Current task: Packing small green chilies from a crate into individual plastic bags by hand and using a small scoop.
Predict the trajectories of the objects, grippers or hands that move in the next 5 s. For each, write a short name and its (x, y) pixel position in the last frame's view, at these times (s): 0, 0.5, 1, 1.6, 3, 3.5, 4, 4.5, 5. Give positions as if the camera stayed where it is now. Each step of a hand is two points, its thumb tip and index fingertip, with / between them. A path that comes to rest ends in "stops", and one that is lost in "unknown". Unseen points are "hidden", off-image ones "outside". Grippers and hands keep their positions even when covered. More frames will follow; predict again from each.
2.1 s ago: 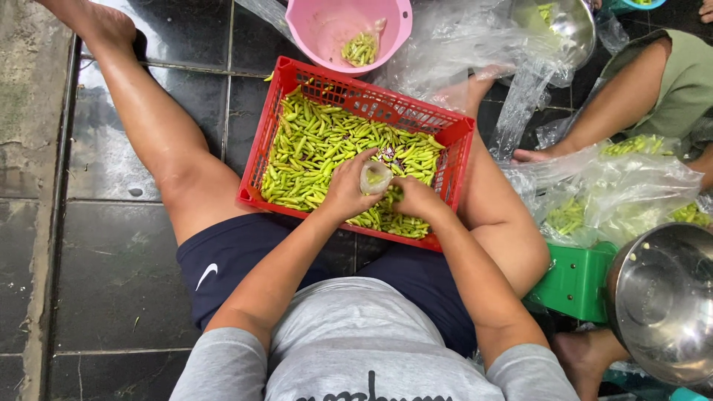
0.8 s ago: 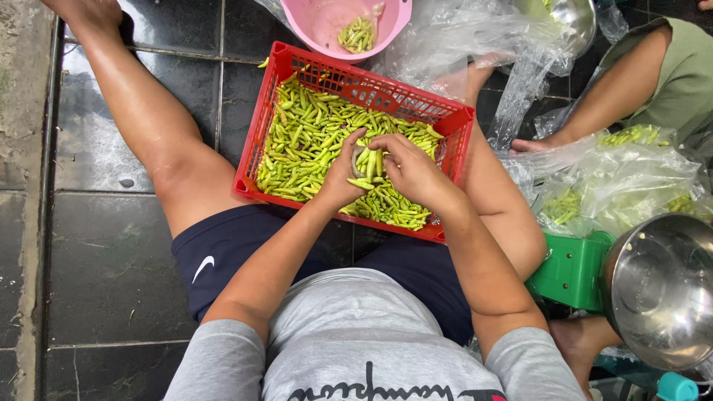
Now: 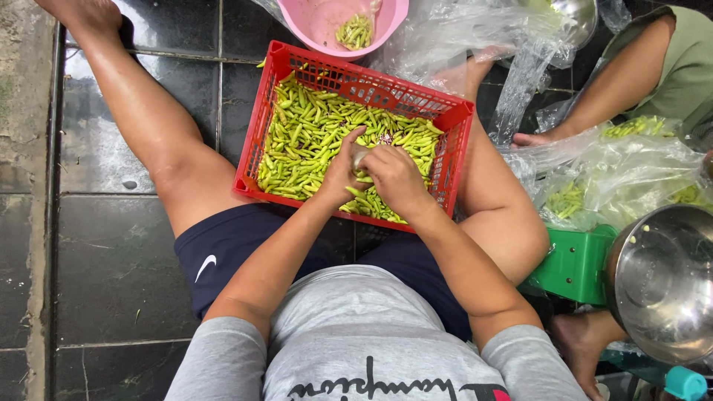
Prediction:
small clear plastic bag: (362, 160) (366, 157) (369, 160) (372, 157) (369, 170) (371, 172) stops
left hand: (374, 186)/(361, 132) (374, 165)/(366, 137) (368, 155)/(364, 140) (362, 149)/(360, 142) (365, 153)/(362, 148) (368, 154)/(366, 148) (364, 154)/(363, 149) (365, 154)/(366, 149) (368, 152)/(370, 147)
right hand: (365, 163)/(366, 167) (378, 162)/(378, 149) (383, 156)/(383, 149) (391, 157)/(393, 150) (382, 202)/(382, 179) (400, 167)/(403, 146) (372, 184)/(370, 167) (372, 171)/(372, 166) (379, 166)/(377, 158)

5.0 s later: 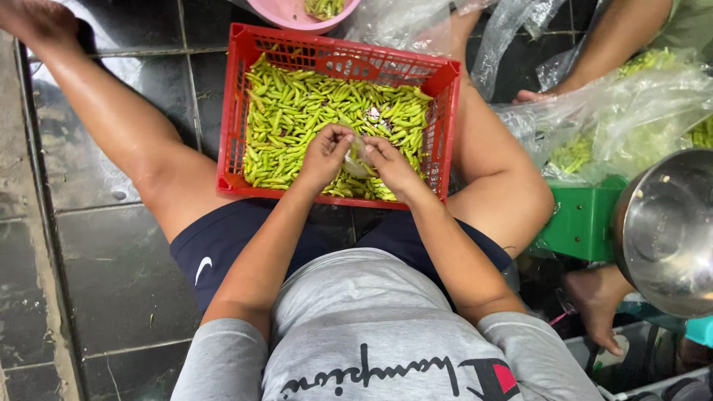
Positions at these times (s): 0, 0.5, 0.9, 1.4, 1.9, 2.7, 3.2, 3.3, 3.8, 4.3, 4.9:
small clear plastic bag: (358, 159) (368, 155) (379, 142) (381, 142) (384, 162) (400, 144) (408, 129) (407, 133) (343, 146) (398, 215) (393, 209)
left hand: (351, 136)/(352, 130) (348, 139)/(351, 129) (347, 152)/(363, 123) (364, 163)/(371, 143) (369, 171)/(376, 161) (369, 171)/(375, 161) (366, 167)/(357, 143) (361, 160)/(365, 167) (325, 140)/(362, 143) (378, 243)/(395, 202) (388, 219)/(376, 178)
right hand: (366, 147)/(363, 139) (377, 140)/(376, 131) (386, 122)/(386, 113) (403, 116)/(400, 94) (401, 136)/(398, 129) (548, 81)/(554, 73) (389, 131)/(380, 141) (384, 130)/(380, 142) (365, 187)/(361, 179) (376, 188)/(371, 191) (379, 181)/(378, 185)

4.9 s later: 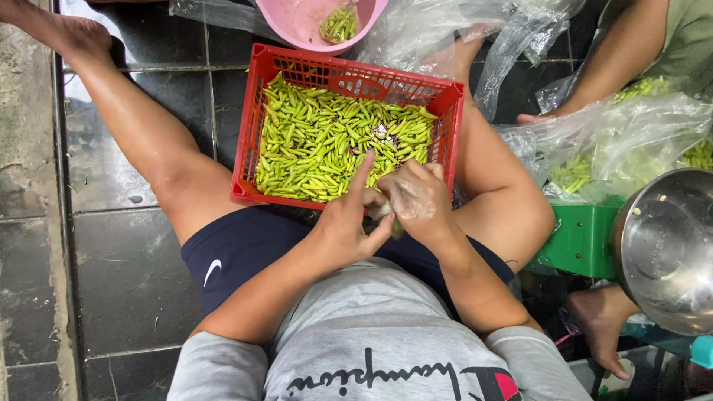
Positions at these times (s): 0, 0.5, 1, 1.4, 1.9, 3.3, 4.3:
small clear plastic bag: (396, 212) (389, 215) (383, 197) (389, 206) (381, 203) (350, 64) (294, 22)
left hand: (391, 221)/(380, 181) (380, 197)/(350, 140) (375, 205)/(362, 146) (380, 204)/(391, 180) (374, 196)/(374, 169) (333, 36)/(328, 26) (381, 167)/(374, 163)
right hand: (383, 186)/(381, 190) (393, 192)/(387, 188) (391, 207)/(395, 184) (381, 196)/(385, 191) (384, 194)/(391, 193) (504, 142)/(520, 135) (409, 173)/(413, 144)

